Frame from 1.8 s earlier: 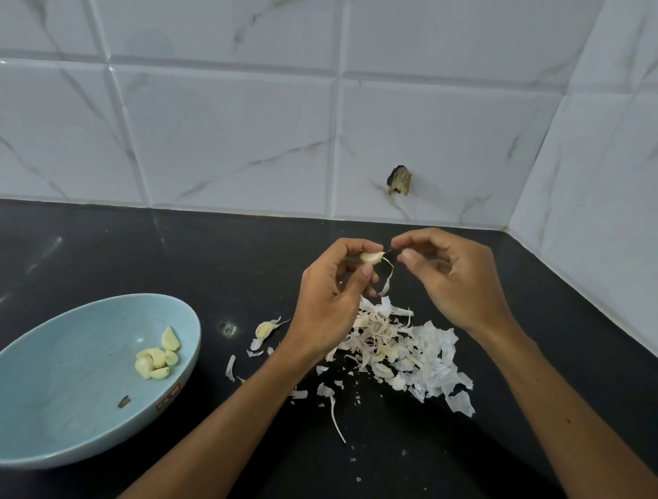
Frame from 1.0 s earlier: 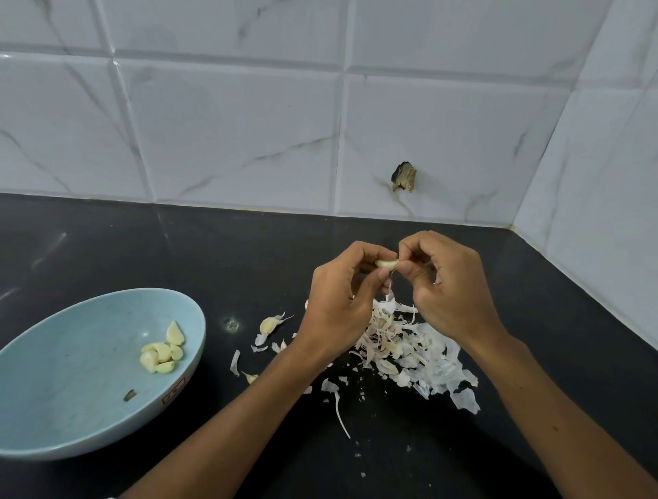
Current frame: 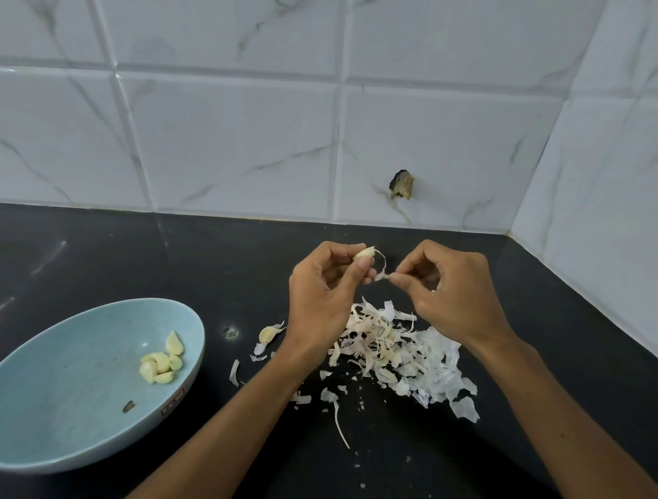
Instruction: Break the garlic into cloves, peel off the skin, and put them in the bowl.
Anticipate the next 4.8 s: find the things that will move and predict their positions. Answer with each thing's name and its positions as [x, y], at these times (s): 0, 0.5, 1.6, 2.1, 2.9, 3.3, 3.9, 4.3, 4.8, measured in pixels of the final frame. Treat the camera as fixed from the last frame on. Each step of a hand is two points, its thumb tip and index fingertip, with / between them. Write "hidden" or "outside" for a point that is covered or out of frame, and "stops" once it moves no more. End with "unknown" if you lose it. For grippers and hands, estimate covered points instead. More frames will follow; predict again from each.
pale garlic clove: [365, 254] [376, 257] [388, 265] [375, 257] [345, 241] [371, 261] [383, 268] [383, 269] [372, 261]
left hand: [366, 261]/[364, 249] [371, 265]/[378, 254] [387, 275]/[387, 262] [373, 268]/[373, 257] [341, 246]/[346, 239] [368, 266]/[375, 264] [380, 271]/[381, 277] [376, 267]/[386, 266] [366, 266]/[378, 257]
right hand: [389, 277]/[400, 277] [398, 248]/[390, 239] [403, 261]/[399, 266] [389, 266]/[385, 274] [378, 277]/[382, 273] [372, 277]/[374, 250] [394, 257]/[394, 262] [398, 258]/[396, 264] [391, 275]/[398, 269]

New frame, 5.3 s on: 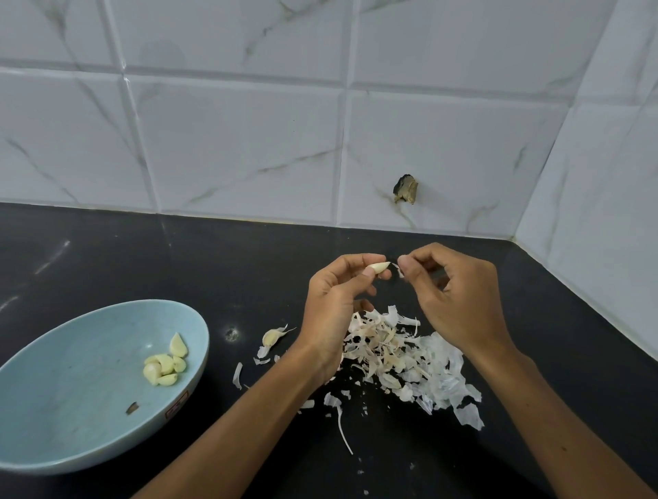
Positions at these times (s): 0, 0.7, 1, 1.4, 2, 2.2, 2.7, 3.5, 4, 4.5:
pale garlic clove: [378, 268] [382, 266] [380, 266] [379, 267] [374, 268] [373, 268] [371, 269] [380, 282] [382, 275] [381, 276]
left hand: [370, 273]/[381, 263] [371, 273]/[381, 258] [374, 279]/[379, 257] [379, 280]/[381, 261] [370, 280]/[378, 265] [369, 280]/[376, 266] [368, 280]/[373, 267] [377, 295]/[382, 291] [381, 284]/[376, 273] [380, 284]/[375, 272]
right hand: [401, 257]/[401, 266] [397, 268]/[397, 260] [412, 286]/[410, 263] [398, 268]/[412, 274] [395, 279]/[397, 286] [408, 296]/[407, 293] [396, 287]/[402, 306] [384, 287]/[384, 273] [383, 288]/[391, 267] [386, 281]/[386, 261]

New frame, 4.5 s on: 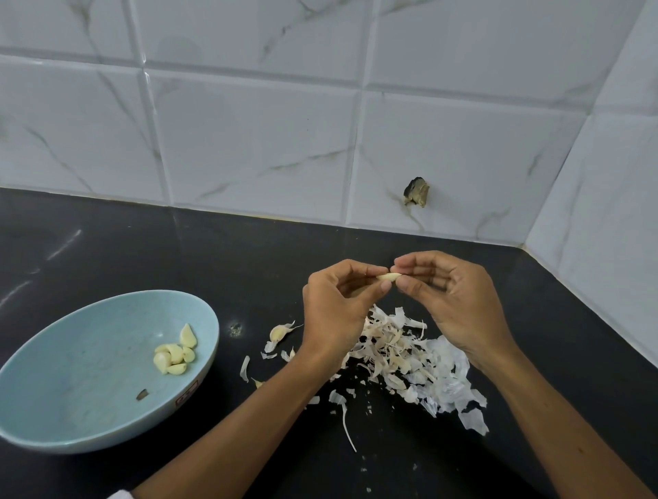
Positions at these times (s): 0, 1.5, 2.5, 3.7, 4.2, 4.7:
pale garlic clove: [390, 277] [192, 345] stops
small garlic clove: hidden hidden [295, 357] [309, 323] [364, 264] [369, 264]
left hand: [390, 285]/[384, 273] [154, 294]/[158, 298] [243, 282]/[249, 283] [313, 234]/[325, 240] [356, 256]/[360, 257] [363, 258]/[363, 264]
right hand: [396, 282]/[396, 262] [187, 323]/[183, 321] [299, 309]/[292, 300] [308, 321]/[306, 317] [372, 264]/[363, 257] [366, 269]/[366, 261]

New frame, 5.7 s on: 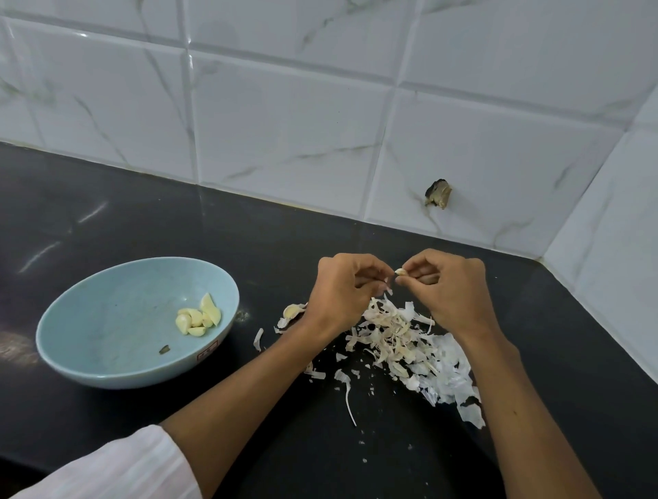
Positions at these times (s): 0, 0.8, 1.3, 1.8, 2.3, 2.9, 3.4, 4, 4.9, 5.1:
left hand: [379, 285]/[388, 274] [380, 285]/[388, 273] [388, 269]/[390, 266] [388, 260]/[389, 273] [356, 227]/[371, 244] [372, 237]/[385, 251] [383, 249]/[394, 259] [393, 264]/[402, 249] [404, 275]/[397, 263] [401, 278]/[400, 264]
right hand: [395, 278]/[401, 270] [394, 287]/[399, 271] [388, 285]/[392, 268] [394, 270]/[398, 274] [406, 402]/[395, 413] [414, 402]/[402, 404] [396, 395]/[389, 407] [409, 262]/[400, 262] [404, 259]/[404, 259] [405, 263]/[407, 263]

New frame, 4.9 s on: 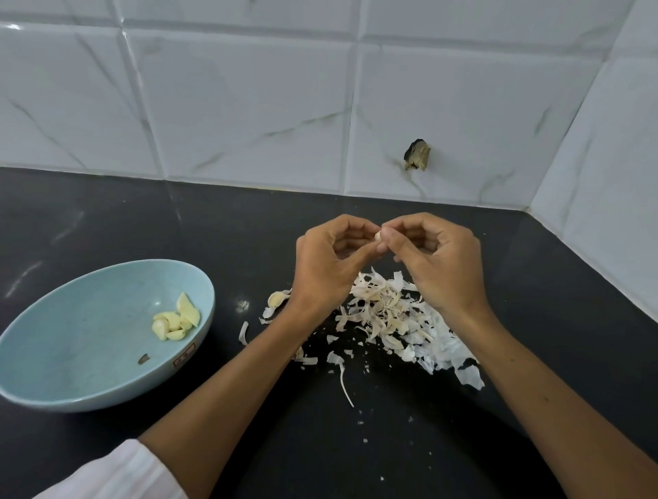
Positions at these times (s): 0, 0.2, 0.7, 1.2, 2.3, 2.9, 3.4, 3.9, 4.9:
small garlic clove: [378, 237] [380, 238] [390, 254] [376, 243] [368, 220] [383, 232] [380, 241] [365, 234] [379, 244]
left hand: [386, 245]/[378, 234] [385, 248]/[382, 234] [385, 257]/[381, 250] [378, 248]/[373, 233] [374, 228]/[370, 213] [378, 239]/[385, 224] [373, 230]/[383, 240] [358, 230]/[364, 222] [372, 246]/[375, 240]
right hand: [384, 228]/[384, 228] [385, 232]/[388, 232] [396, 255]/[393, 256] [394, 251]/[387, 254] [381, 246]/[403, 250] [391, 235]/[388, 218] [386, 240]/[390, 237] [391, 241]/[394, 239] [382, 246]/[383, 239]

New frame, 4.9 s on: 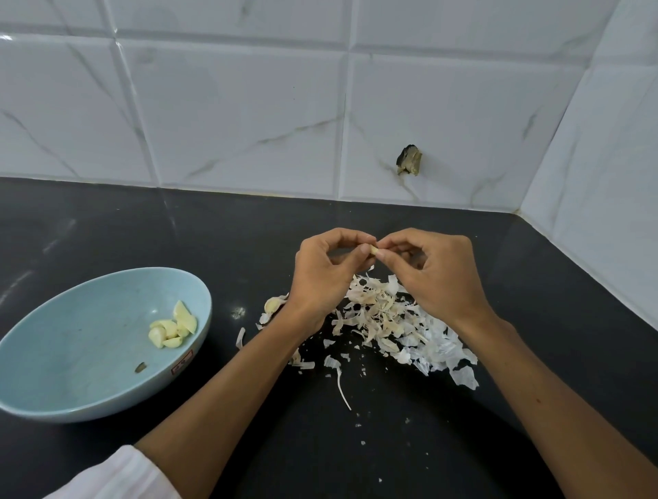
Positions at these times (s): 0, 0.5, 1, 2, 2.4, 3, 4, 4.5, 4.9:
small garlic clove: [373, 249] [367, 254] [232, 281] [185, 312] stops
slender garlic clove: hidden hidden hidden [309, 292] [309, 292] [312, 291] [329, 238] [333, 231] [336, 228]
left hand: [367, 250]/[369, 244] [330, 233]/[339, 229] [179, 269]/[178, 262] [207, 274]/[196, 265] [288, 228]/[300, 218] [287, 217]/[299, 214] [321, 231]/[333, 233] [332, 235]/[327, 229] [338, 239]/[332, 235]
right hand: [377, 250]/[377, 243] [374, 254]/[370, 248] [233, 277]/[230, 274] [296, 255]/[291, 254] [332, 266]/[327, 267] [322, 281]/[299, 282] [332, 237]/[336, 237] [339, 232]/[339, 228] [341, 225]/[339, 226]

